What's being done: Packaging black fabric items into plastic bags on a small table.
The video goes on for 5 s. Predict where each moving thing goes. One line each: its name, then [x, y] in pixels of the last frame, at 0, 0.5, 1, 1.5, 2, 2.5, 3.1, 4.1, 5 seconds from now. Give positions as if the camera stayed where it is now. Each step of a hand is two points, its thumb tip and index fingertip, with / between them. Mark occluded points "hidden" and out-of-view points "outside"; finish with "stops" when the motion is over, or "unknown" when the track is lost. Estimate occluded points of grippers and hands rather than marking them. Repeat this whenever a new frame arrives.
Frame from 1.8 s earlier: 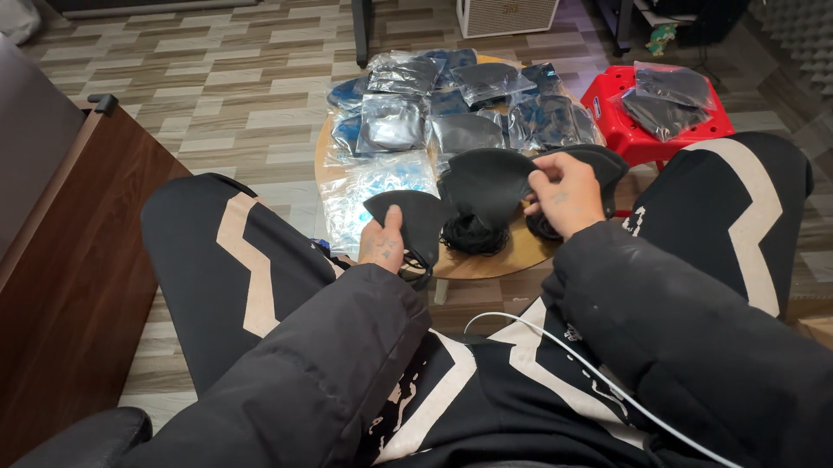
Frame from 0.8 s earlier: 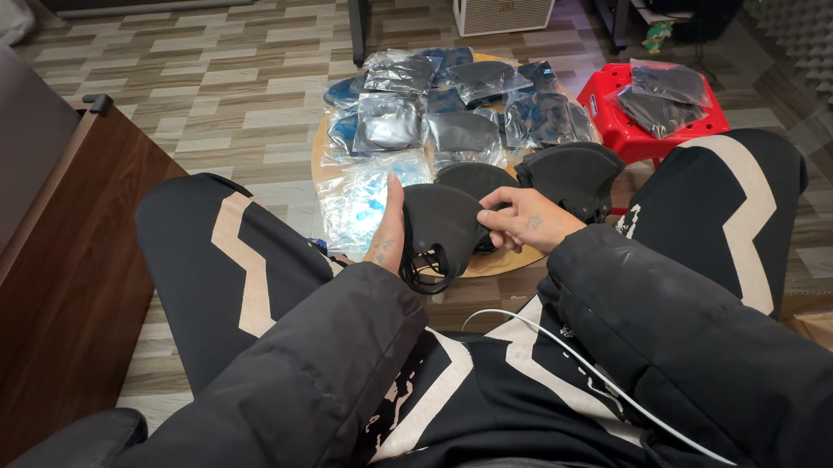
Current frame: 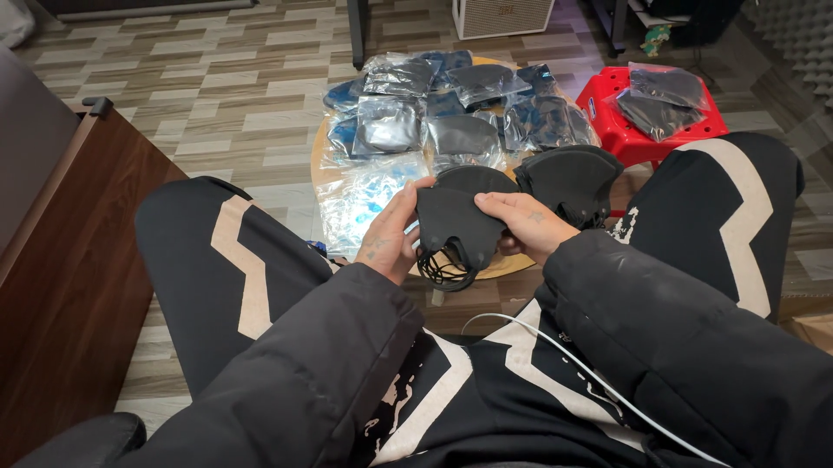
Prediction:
stack of black fabric masks: [456, 229] [444, 232] [421, 228] [424, 229] [422, 226] [408, 217] [430, 237] [456, 232] [431, 231]
black fabric mask: [476, 177] [476, 177] [476, 177] [476, 177] [481, 186] [446, 221] [445, 221] hidden hidden
left hand: [409, 185]/[432, 177] [452, 213]/[434, 231] [403, 220]/[390, 229] [412, 218]/[397, 227] [399, 219]/[385, 228] [417, 205]/[409, 210] [433, 195]/[429, 216] [410, 185]/[434, 179] [415, 217]/[399, 223]
right hand: [478, 200]/[470, 217] [473, 202]/[471, 214] [477, 237]/[484, 207] [485, 233]/[489, 217] [522, 185]/[527, 164] [482, 208]/[477, 203] [481, 214]/[478, 214] [471, 200]/[470, 222] [479, 234]/[485, 205]

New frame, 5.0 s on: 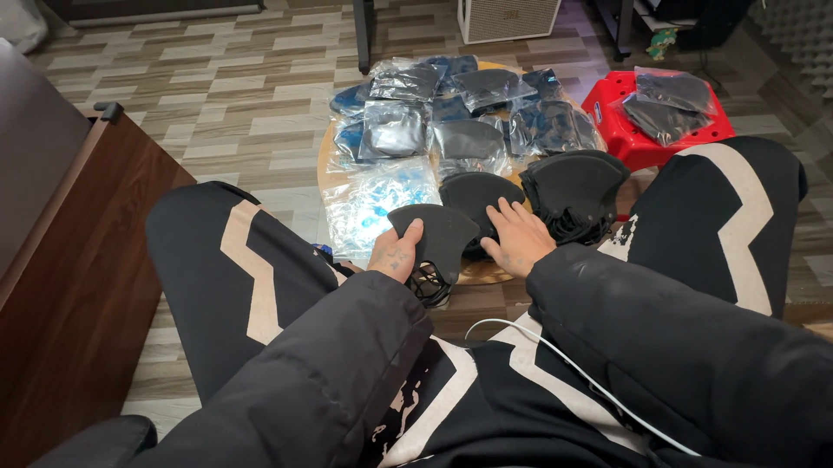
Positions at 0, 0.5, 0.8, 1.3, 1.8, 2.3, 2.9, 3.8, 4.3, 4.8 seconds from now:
stack of black fabric masks: [436, 235] [438, 236] [438, 235] [434, 233] [415, 224] [436, 238] [456, 231] [434, 229] [424, 225] [426, 227]
black fabric mask: [478, 194] [478, 194] [478, 194] [487, 194] [451, 232] [451, 228] hidden hidden hidden hidden
left hand: [420, 222]/[404, 227] [420, 223]/[403, 228] [420, 223]/[404, 228] [418, 218]/[402, 225] [420, 208]/[403, 208] [441, 190]/[431, 209] [405, 184]/[422, 175] [414, 221]/[402, 226] [409, 216]/[400, 222] [408, 221]/[394, 222]
right hand: [484, 238]/[490, 209] [488, 239]/[493, 224] [496, 231]/[502, 221] [529, 187]/[530, 172] [483, 217]/[479, 213] [484, 211]/[483, 219] [479, 204]/[472, 222] [485, 206]/[484, 208] [480, 239]/[486, 221] [501, 218]/[500, 216]

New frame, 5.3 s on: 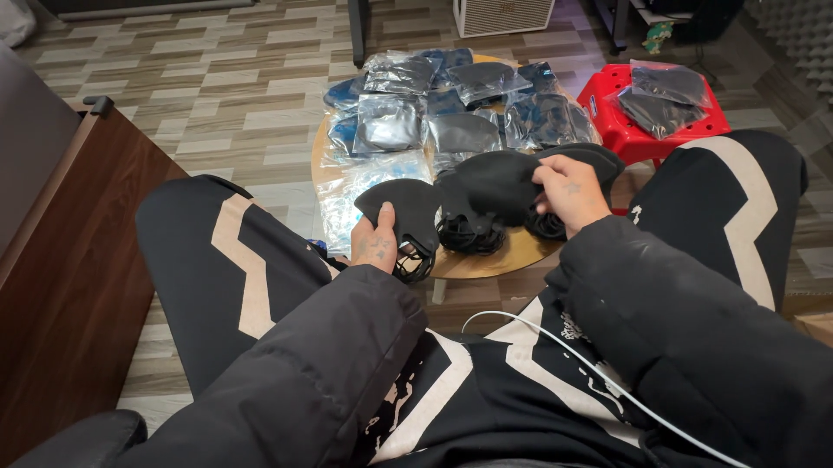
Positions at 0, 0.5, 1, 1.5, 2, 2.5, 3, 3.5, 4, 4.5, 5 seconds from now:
stack of black fabric masks: [405, 212] [421, 227] [441, 233] [458, 225] [454, 228] [426, 225] [424, 224] [424, 225] [405, 209] [429, 228] [451, 229]
black fabric mask: [496, 183] [453, 222] [448, 224] hidden hidden hidden hidden hidden hidden hidden hidden
black fabric mask: hidden [474, 180] [474, 180] [474, 180] [474, 180] [474, 180] [474, 180] [473, 188] [463, 211] [453, 219] hidden
left hand: [386, 207]/[374, 213] [431, 204]/[418, 203] [438, 194]/[430, 203] [410, 178]/[432, 173] [408, 178]/[437, 180] [409, 209]/[394, 217] [405, 211]/[390, 218] [400, 220]/[386, 223] [404, 205]/[388, 209] [444, 198]/[433, 203] [450, 194]/[439, 214]
right hand: [536, 179]/[531, 167] [483, 212]/[487, 204] [480, 209]/[480, 224] [477, 196]/[470, 217] [471, 195]/[468, 217] [475, 223]/[482, 202] [481, 230]/[487, 218] [504, 197]/[503, 197] [496, 196]/[489, 187] [481, 203]/[485, 195] [473, 200]/[473, 222]

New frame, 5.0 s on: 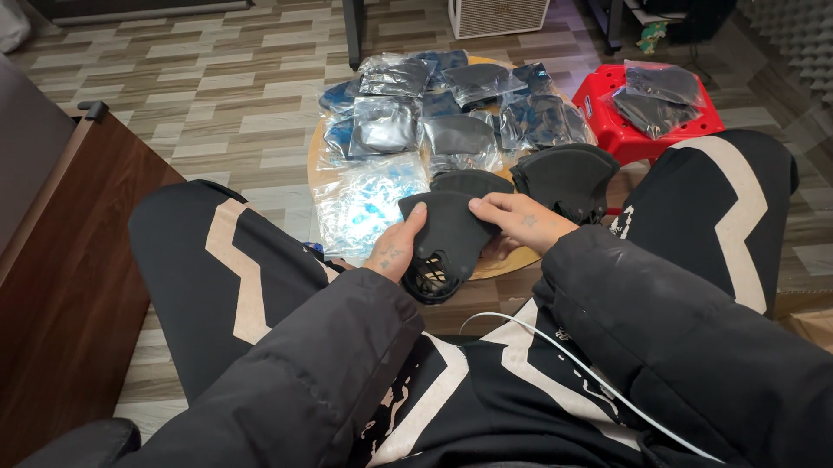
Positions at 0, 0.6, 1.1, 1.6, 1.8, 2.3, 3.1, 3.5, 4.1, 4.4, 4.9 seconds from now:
stack of black fabric masks: [448, 231] [450, 224] [451, 231] [426, 227] [425, 227] [429, 229] [402, 215] [410, 222] [432, 239] [449, 231] [451, 226]
black fabric mask: [470, 181] [470, 181] [470, 181] [470, 181] [470, 181] [470, 181] [487, 190] [445, 225] [444, 227] hidden hidden
left hand: [445, 198]/[436, 216] [408, 182]/[422, 172] [449, 196]/[441, 212] [409, 220]/[391, 227] [408, 221]/[391, 227] [406, 227]/[391, 231] [385, 212]/[369, 218] [413, 215]/[408, 209] [433, 176]/[429, 200] [443, 199]/[430, 212] [400, 181]/[423, 178]
right hand: [469, 202]/[469, 224] [466, 201]/[463, 221] [463, 197]/[462, 212] [473, 227]/[480, 205] [473, 234]/[480, 211] [483, 230]/[489, 217] [531, 177]/[526, 166] [478, 211]/[473, 206] [475, 217]/[476, 219] [466, 208]/[466, 223] [466, 200]/[460, 222]

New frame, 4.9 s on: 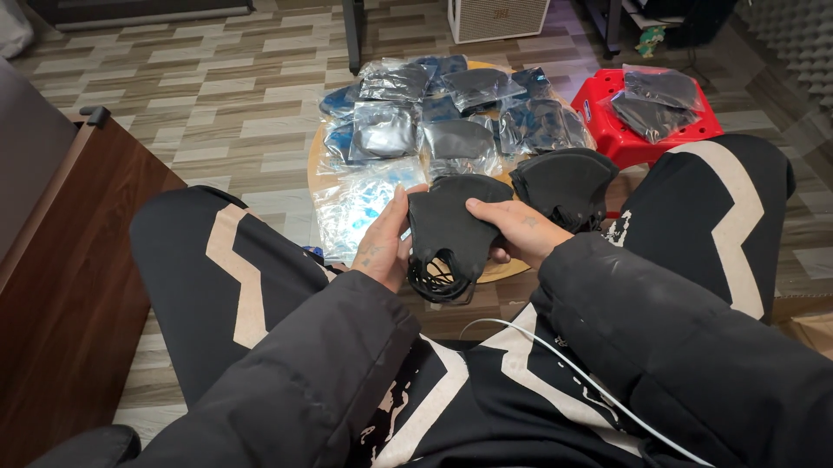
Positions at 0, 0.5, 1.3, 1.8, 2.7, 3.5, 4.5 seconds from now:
stack of black fabric masks: [452, 231] [449, 242] [420, 228] [420, 226] [406, 218] [438, 241] [460, 245]
black fabric mask: [474, 183] [474, 183] [474, 183] [474, 183] [505, 189] [453, 233] hidden
left hand: [401, 187]/[424, 184] [442, 220]/[436, 224] [402, 230]/[383, 242] [402, 224]/[393, 233] [395, 217]/[383, 230] [443, 200]/[434, 220] [431, 207]/[435, 205]
right hand: [467, 205]/[461, 228] [460, 205]/[463, 226] [469, 210]/[472, 207] [472, 230]/[475, 216] [530, 170]/[528, 170] [473, 216]/[480, 207] [463, 205]/[468, 222]

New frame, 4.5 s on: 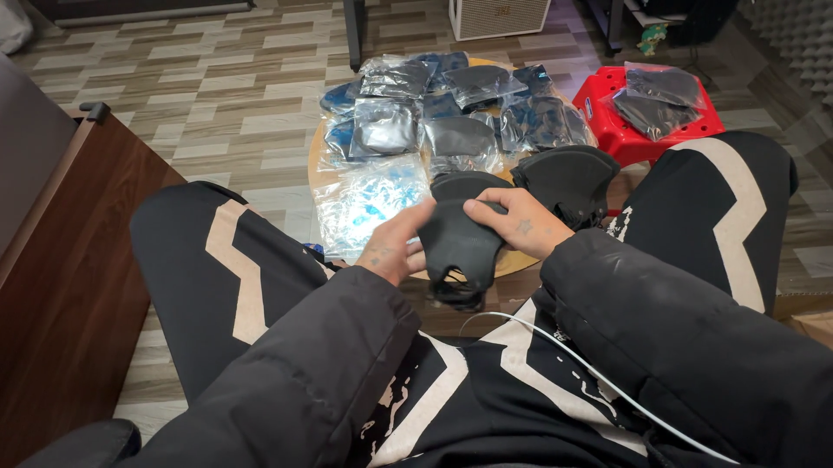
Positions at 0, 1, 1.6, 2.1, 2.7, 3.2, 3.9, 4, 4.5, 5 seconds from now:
stack of black fabric masks: [459, 242] [475, 211] [479, 210] [479, 210] [472, 213] [460, 216] [462, 220] [463, 223] [492, 223] [503, 135]
clear plastic bag with blue print: [367, 200] [367, 200] [367, 200] [383, 201] [380, 195] [381, 182] [404, 194] [406, 201] [404, 215] [424, 219]
left hand: [430, 203]/[434, 201] [382, 233]/[364, 223] [369, 232]/[354, 225] [359, 230]/[340, 218] [376, 194]/[360, 181] [388, 193]/[379, 185] [414, 180]/[412, 182] [402, 176]/[406, 175] [409, 181]/[403, 179] [443, 194]/[436, 190]
right hand: [462, 201]/[467, 219] [477, 199]/[481, 198] [481, 196]/[484, 197] [483, 197]/[486, 198] [472, 193]/[476, 195] [465, 193]/[498, 193] [461, 207]/[460, 199] [459, 215]/[459, 206] [484, 217]/[511, 222] [508, 130]/[495, 114]

